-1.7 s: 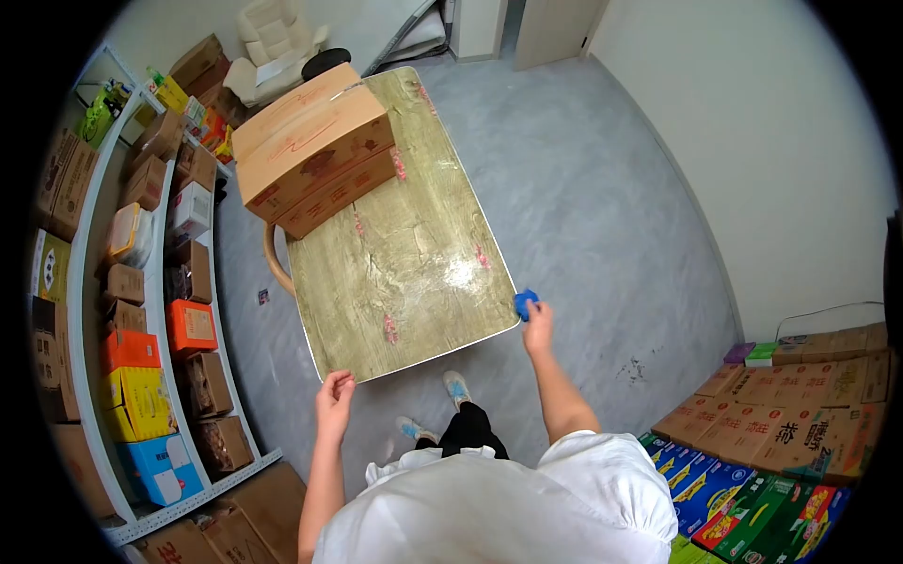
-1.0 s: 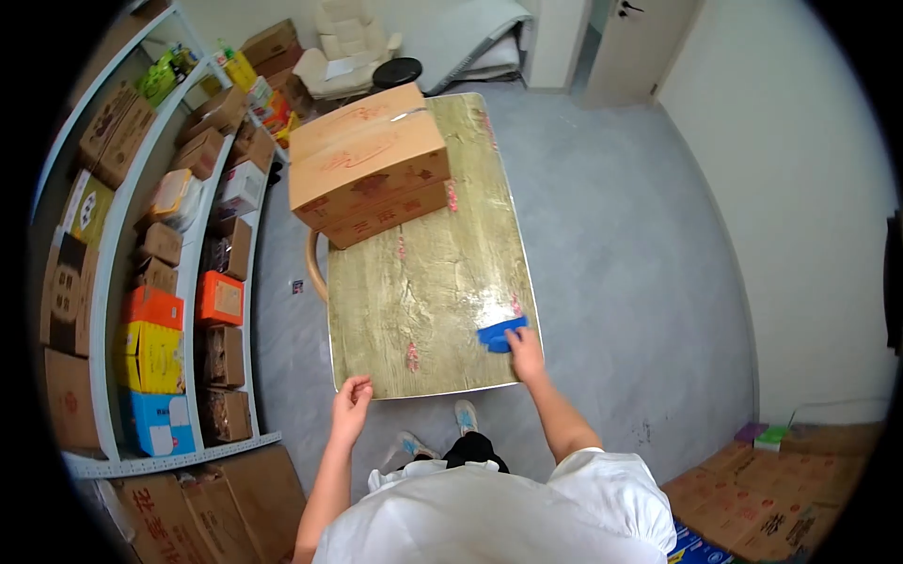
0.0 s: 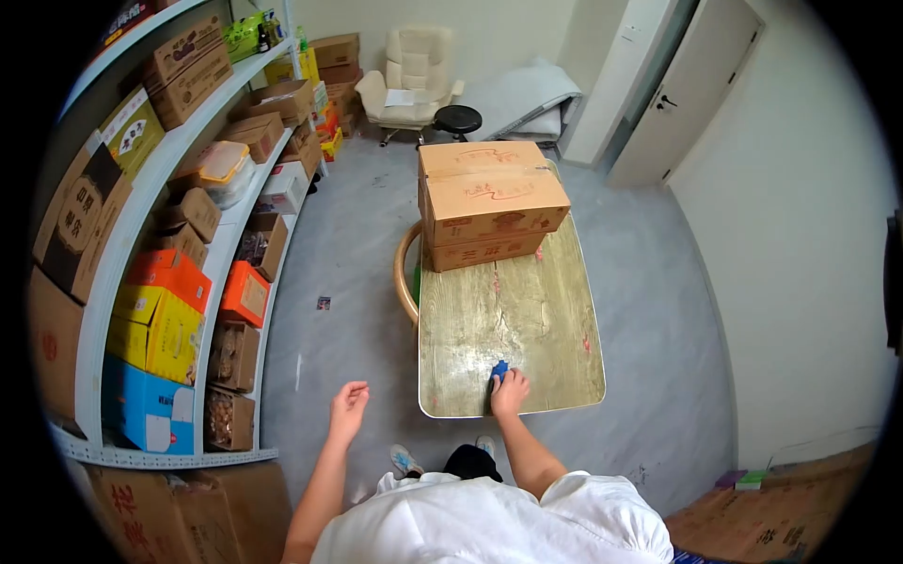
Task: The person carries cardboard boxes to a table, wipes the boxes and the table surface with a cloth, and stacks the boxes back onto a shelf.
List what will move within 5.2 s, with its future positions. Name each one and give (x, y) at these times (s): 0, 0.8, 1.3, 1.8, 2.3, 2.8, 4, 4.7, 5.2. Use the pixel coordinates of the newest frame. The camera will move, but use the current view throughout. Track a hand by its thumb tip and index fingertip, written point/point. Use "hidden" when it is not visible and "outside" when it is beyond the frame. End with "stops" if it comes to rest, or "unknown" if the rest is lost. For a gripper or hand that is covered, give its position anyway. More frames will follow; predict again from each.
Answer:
blue cloth: (499, 371) (569, 296) (546, 245) hidden hidden hidden hidden hidden hidden
stack of two red-printed cardboard boxes: (490, 204) (490, 204) (489, 195) (483, 203) (492, 226) (399, 285) hidden hidden hidden
left hand: (365, 392)/(365, 385) (426, 295)/(428, 299) (408, 241)/(416, 253) (414, 247)/(423, 248) (424, 269)/(432, 270) (339, 361)/(350, 353) unknown
right hand: (493, 379)/(502, 376) (558, 294)/(566, 298) (553, 220)/(549, 222) unknown

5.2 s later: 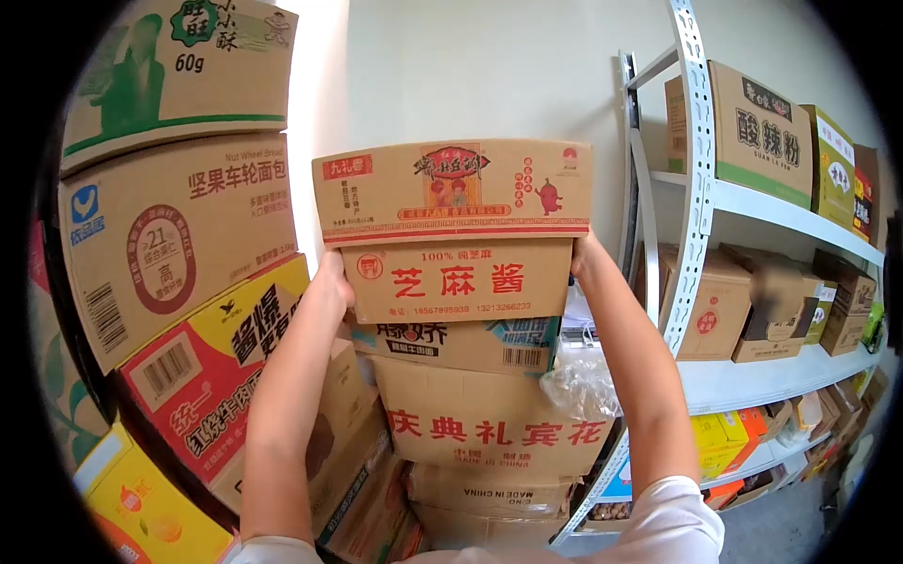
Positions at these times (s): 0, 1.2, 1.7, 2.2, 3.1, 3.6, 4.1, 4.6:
blue cloth: hidden hidden hidden hidden hidden hidden (483, 261) (639, 494)
stack of two red-printed cardboard boxes: (454, 228) (452, 218) (441, 213) (439, 213) (438, 213) (441, 211) stops
left hand: (343, 229)/(378, 243) (450, 266)/(433, 204) (450, 279)/(432, 235) (456, 273)/(431, 253) (439, 265)/(422, 259) (432, 262)/(421, 261) (429, 261)/(420, 260) (545, 424)/(545, 408)
right hand: (560, 198)/(538, 208) (522, 271)/(539, 227) (508, 274)/(508, 244) (504, 278)/(503, 250) (474, 256)/(472, 226) (458, 240)/(447, 218) (482, 248)/(483, 243) (650, 472)/(655, 483)

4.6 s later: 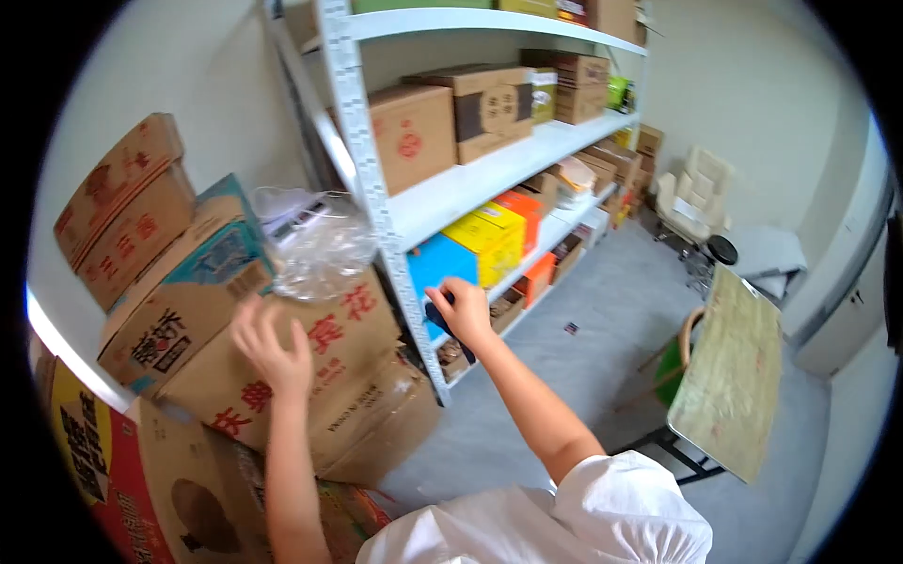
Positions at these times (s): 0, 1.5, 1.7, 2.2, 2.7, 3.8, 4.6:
blue cloth: (439, 316) (486, 299) (455, 273) (399, 208) (396, 213) (396, 213) hidden
left hand: (291, 321)/(277, 306) (499, 328)/(489, 306) (464, 317)/(450, 297) (431, 312)/(422, 305) (431, 362)/(418, 362) outside outside
right hand: (429, 292)/(444, 297) (491, 302)/(489, 290) (463, 268)/(462, 257) (406, 203)/(397, 189) (410, 222)/(404, 220) (475, 555)/(470, 557) outside

